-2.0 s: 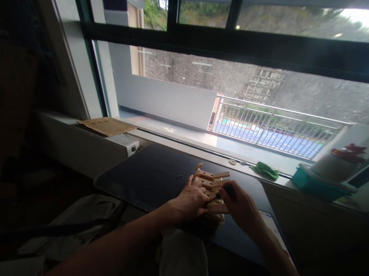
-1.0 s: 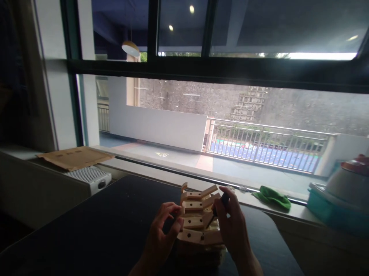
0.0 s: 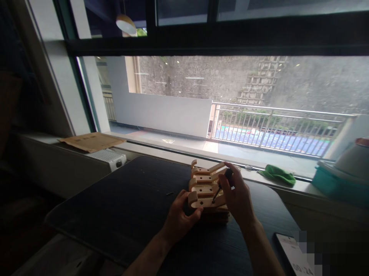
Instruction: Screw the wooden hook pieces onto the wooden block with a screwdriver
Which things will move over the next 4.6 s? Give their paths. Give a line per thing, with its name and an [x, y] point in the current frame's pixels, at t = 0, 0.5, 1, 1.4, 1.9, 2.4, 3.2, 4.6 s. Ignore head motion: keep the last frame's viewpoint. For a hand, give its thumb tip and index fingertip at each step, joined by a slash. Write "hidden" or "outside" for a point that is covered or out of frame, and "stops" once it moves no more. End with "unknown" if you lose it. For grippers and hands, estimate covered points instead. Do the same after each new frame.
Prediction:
right hand: [222, 177]/[224, 164] [215, 173]/[212, 162] [222, 177]/[215, 167] [220, 176]/[211, 166] [222, 173]/[216, 169] [214, 176]/[214, 177] [217, 173]/[221, 177] [218, 175]/[217, 176]

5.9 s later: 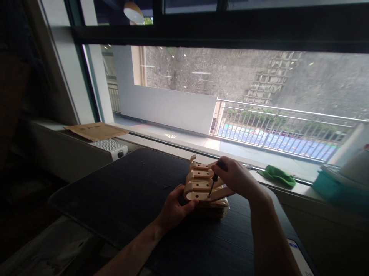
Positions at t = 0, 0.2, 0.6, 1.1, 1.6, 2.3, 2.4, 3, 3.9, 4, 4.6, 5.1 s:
left hand: [196, 200]/[193, 194] [197, 200]/[194, 194] [197, 200]/[194, 194] [197, 200]/[194, 194] [196, 201]/[194, 194] [214, 231]/[214, 199] [214, 231]/[214, 199] [216, 232]/[215, 198] [212, 229]/[213, 198] unknown

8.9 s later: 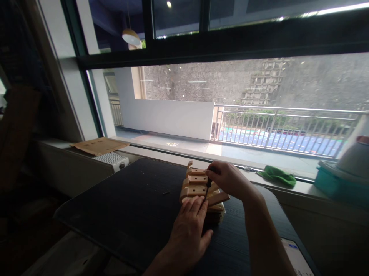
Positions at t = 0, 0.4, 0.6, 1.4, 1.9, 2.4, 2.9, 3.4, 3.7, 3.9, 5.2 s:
black-handled screwdriver: [209, 183] [208, 184] [209, 183] [208, 184] [209, 181] [205, 176] stops
wooden double hook piece: [204, 202] [204, 202] [204, 202] [204, 201] [203, 201] [200, 192] stops
left hand: [208, 231]/[209, 202] [209, 230]/[209, 201] [208, 231]/[209, 202] [208, 230]/[209, 201] [198, 210]/[209, 202] [197, 202]/[206, 193] [200, 198]/[208, 192] [200, 204]/[208, 192] stops
right hand: [208, 172]/[207, 176] [207, 173]/[204, 174] [209, 171]/[208, 175] [207, 171]/[207, 174] [208, 168]/[209, 172] [205, 165]/[206, 169] [202, 165]/[200, 161] [200, 167]/[199, 163] [204, 165]/[204, 164] [201, 166]/[198, 165] [201, 163]/[203, 169]

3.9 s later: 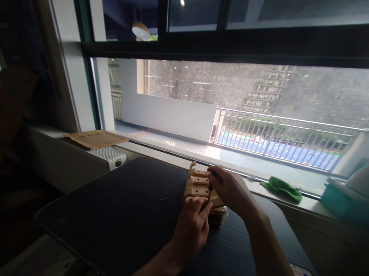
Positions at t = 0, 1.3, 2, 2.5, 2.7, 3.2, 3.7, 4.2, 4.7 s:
right hand: [211, 175]/[207, 172] [212, 172]/[212, 177] [214, 173]/[215, 177] [214, 171]/[215, 178] [214, 173]/[211, 173] [215, 173]/[214, 174] stops

